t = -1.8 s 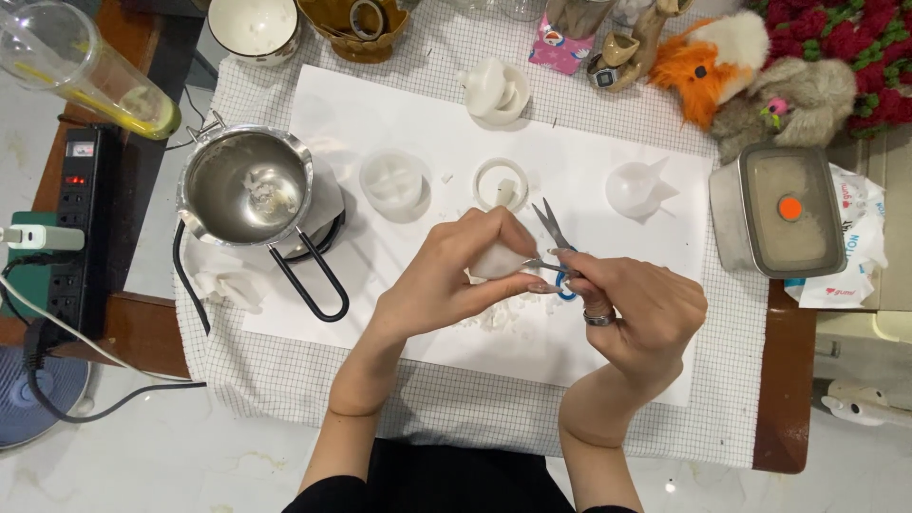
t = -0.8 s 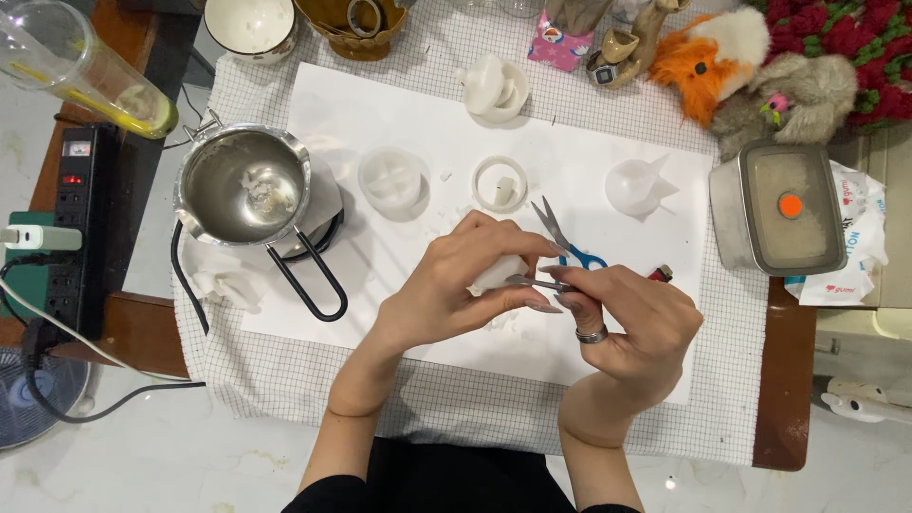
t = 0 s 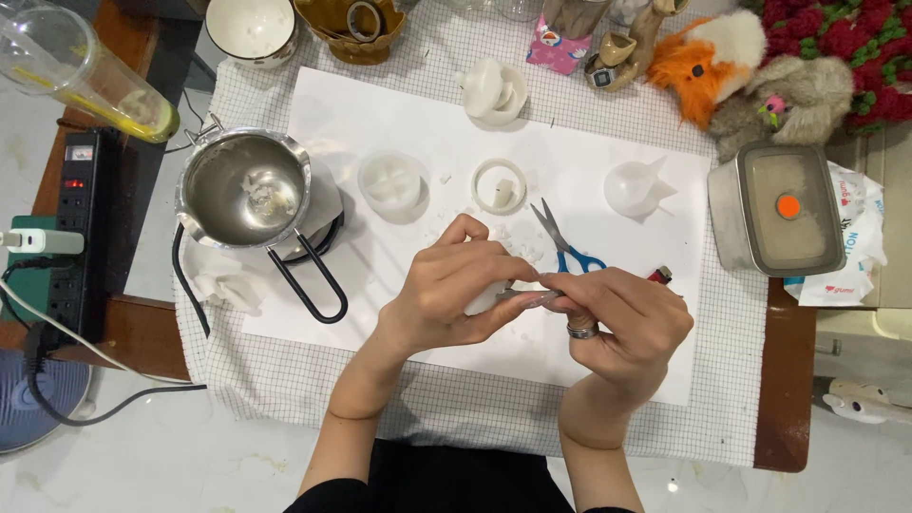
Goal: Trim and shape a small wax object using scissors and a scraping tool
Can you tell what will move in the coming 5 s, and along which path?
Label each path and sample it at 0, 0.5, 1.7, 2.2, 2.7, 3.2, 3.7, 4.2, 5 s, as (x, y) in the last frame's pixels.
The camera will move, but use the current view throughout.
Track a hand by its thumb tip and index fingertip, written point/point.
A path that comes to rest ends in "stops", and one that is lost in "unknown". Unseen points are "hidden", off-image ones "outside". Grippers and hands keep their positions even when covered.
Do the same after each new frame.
small white wax piece: (486, 296) (486, 274) (481, 261) (482, 264) (474, 271) (469, 277) (464, 289) (467, 272) (465, 288)
thin metal scraping tool: (542, 295) (539, 295) (537, 262) (534, 273) (534, 264) (530, 283) stops
left hand: (541, 290)/(539, 280) (556, 302)/(529, 257) (543, 258)/(518, 252) (538, 276)/(517, 251) (533, 260)/(515, 260) (528, 284)/(510, 274) (520, 270)/(509, 279) (529, 282)/(515, 259) (524, 276)/(503, 276)
right hand: (550, 287)/(547, 285) (543, 295)/(539, 289) (539, 257)/(533, 260) (539, 272)/(537, 268) (540, 266)/(540, 265) (528, 283)/(526, 281) stops

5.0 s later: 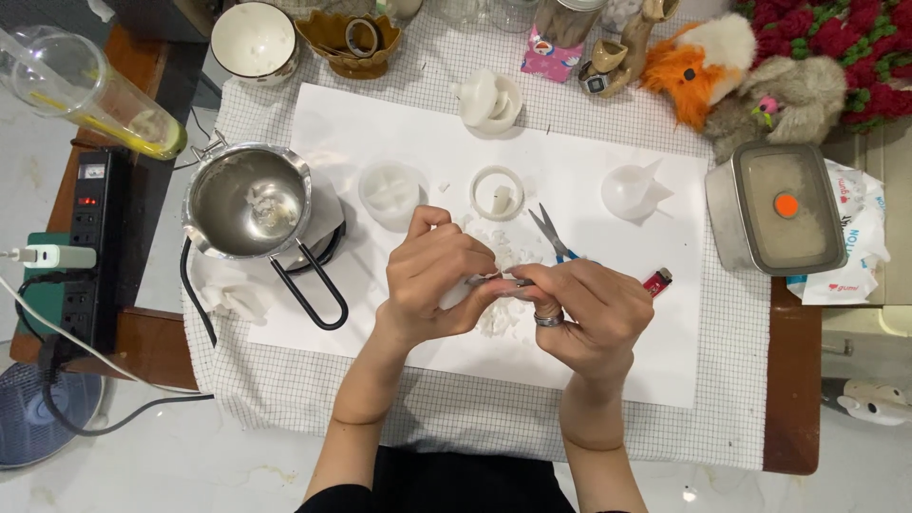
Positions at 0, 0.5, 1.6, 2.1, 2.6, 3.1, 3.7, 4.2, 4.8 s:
small white wax piece: (457, 292) (447, 270) (460, 270) (463, 292) (453, 278) (440, 275) (440, 233) (474, 241) (472, 233)
thin metal scraping tool: (522, 282) (510, 267) (528, 288) (530, 287) (526, 268) (534, 271) (555, 265) (554, 265) (540, 261)
left hand: (515, 279)/(495, 279) (510, 267)/(487, 261) (512, 287)/(493, 259) (520, 283)/(510, 289) (509, 256)/(514, 246) (509, 259)/(506, 259) (495, 209)/(492, 214) (520, 257)/(497, 233) (518, 270)/(514, 189)
right hand: (517, 279)/(515, 278) (508, 270)/(507, 267) (533, 285)/(530, 289) (532, 285)/(532, 283) (526, 269)/(528, 264) (531, 263)/(535, 255) (570, 267)/(571, 262) (565, 263)/(564, 258) (553, 263)/(550, 257)

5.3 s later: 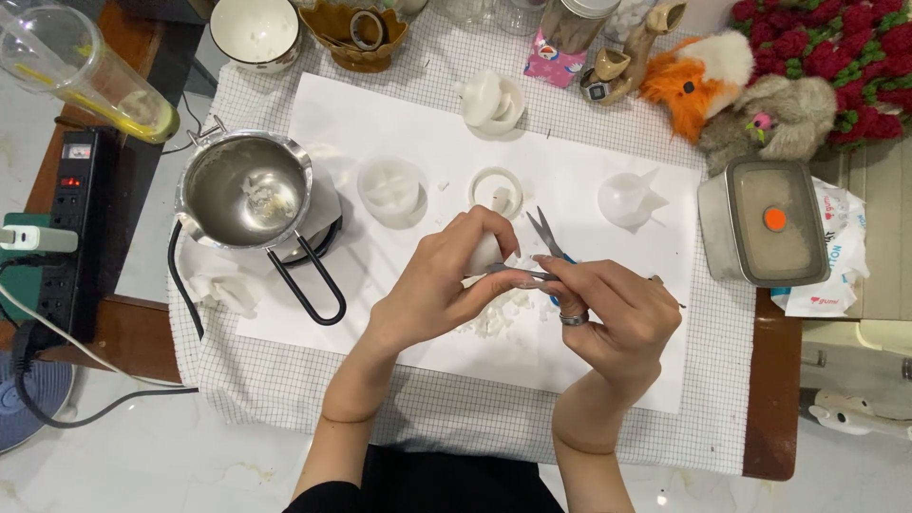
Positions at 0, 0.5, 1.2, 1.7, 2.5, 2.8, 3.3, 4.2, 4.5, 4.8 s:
small white wax piece: (483, 255) (484, 258) (477, 279) (478, 262) (468, 279) (467, 254) (475, 267) (457, 243) (475, 249) (476, 262)
left hand: (528, 274)/(511, 249) (535, 280)/(524, 235) (534, 278)/(507, 278) (521, 282)/(512, 246) (518, 279)/(490, 279) (522, 285)/(494, 246) (518, 284)/(498, 267) (515, 271)/(485, 215) (519, 277)/(505, 225) (520, 284)/(497, 255)
right hand: (551, 273)/(546, 267) (543, 276)/(542, 271) (543, 277)/(538, 273) (532, 283)/(531, 279) (527, 280)/(527, 271) (531, 280)/(528, 274) (532, 279)/(530, 275) (524, 275)/(523, 265) stops

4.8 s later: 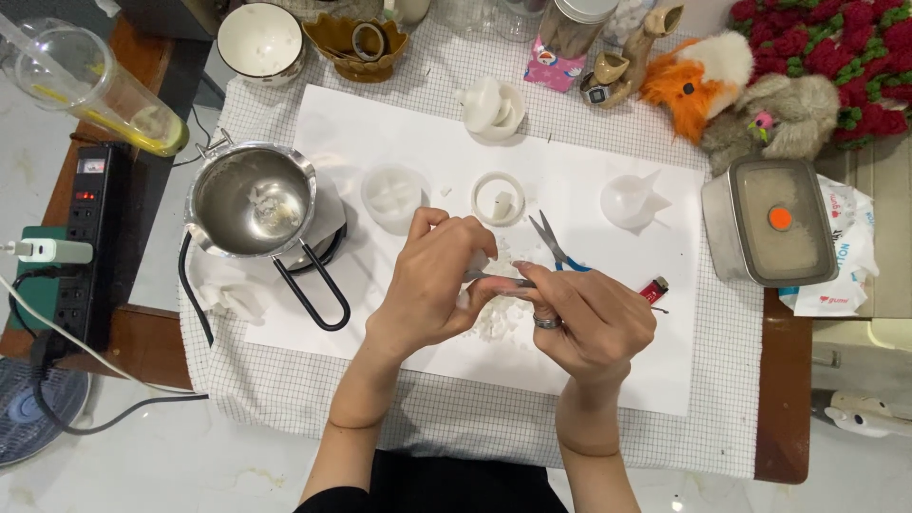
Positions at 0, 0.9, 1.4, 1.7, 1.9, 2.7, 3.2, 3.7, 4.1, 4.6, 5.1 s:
small white wax piece: (475, 265) (469, 256) (463, 271) (463, 276) (463, 280) (470, 276) (465, 278) (469, 272) (466, 271) (477, 266) (473, 266)
thin metal scraping tool: (523, 284) (525, 275) (523, 280) (524, 281) (524, 280) (529, 283) (528, 274) (526, 277) (528, 268) (532, 276) (529, 264)
left hand: (518, 286)/(495, 258) (525, 273)/(505, 241) (525, 287)/(509, 258) (523, 285)/(504, 266) (523, 280)/(505, 268) (523, 284)/(507, 266) (519, 268)/(503, 269) (522, 275)/(503, 264) (520, 263)/(507, 261) (525, 278)/(505, 265) (523, 265)/(499, 255)

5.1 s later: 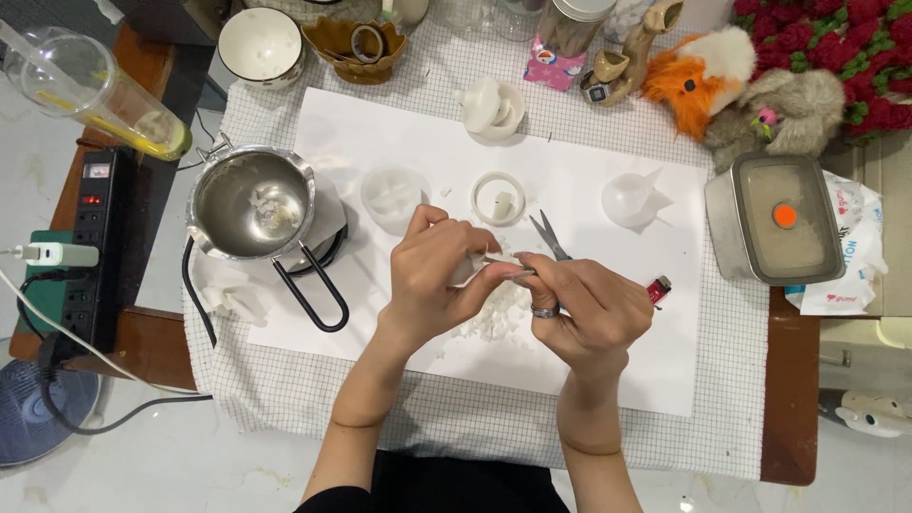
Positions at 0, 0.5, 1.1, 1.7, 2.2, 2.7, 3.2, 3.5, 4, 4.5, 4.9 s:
small white wax piece: (467, 268) (477, 255) (468, 271) (461, 270) (453, 285) (452, 277) (453, 241) (477, 239) (481, 241) (475, 250) (481, 256)
thin metal scraping tool: (523, 265) (526, 275) (525, 267) (525, 278) (522, 281) (519, 265) (572, 254) (551, 255) (534, 268) (531, 275) (539, 268)
left hand: (517, 266)/(494, 256) (520, 273)/(506, 240) (521, 264)/(487, 268) (521, 277)/(510, 254) (506, 273)/(507, 271) (506, 254)/(507, 245) (488, 233)/(502, 208) (499, 253)/(502, 212) (508, 260)/(518, 207) (526, 277)/(511, 199) (511, 278)/(506, 226)
right hand: (524, 269)/(523, 264) (523, 269)/(525, 269) (522, 267)/(522, 262) (529, 275)/(526, 274) (519, 277)/(521, 271) (513, 263)/(522, 259) (579, 254)/(586, 246) (558, 253)/(564, 247) (539, 265)/(538, 256) (533, 269)/(533, 260) (545, 266)/(544, 259)

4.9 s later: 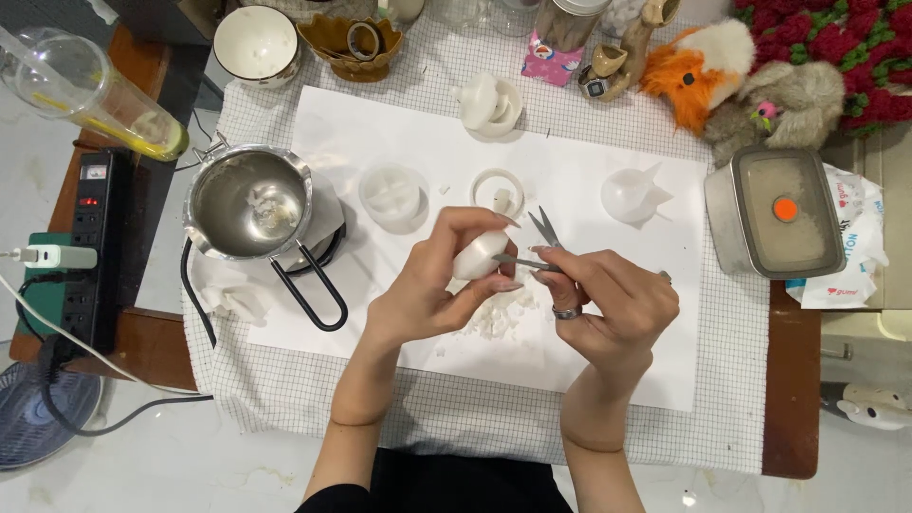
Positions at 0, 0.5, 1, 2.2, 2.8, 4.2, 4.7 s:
small white wax piece: (480, 254) (476, 239) (470, 238) (466, 283) (474, 261) (451, 229) (468, 227)
thin metal scraping tool: (539, 265) (536, 268) (533, 263) (530, 268) (522, 282) (522, 251) (521, 258)
left hand: (510, 275)/(504, 222) (471, 247)/(499, 223) (516, 288)/(508, 209) (519, 259)/(518, 265) (534, 291)/(507, 248) (511, 245)/(483, 204) (511, 251)/(502, 184)
right hand: (544, 262)/(544, 256) (543, 265)/(543, 258) (535, 260)/(537, 252) (528, 265)/(527, 259) (528, 280)/(528, 273) (516, 247)/(520, 241) (521, 255)/(523, 244)

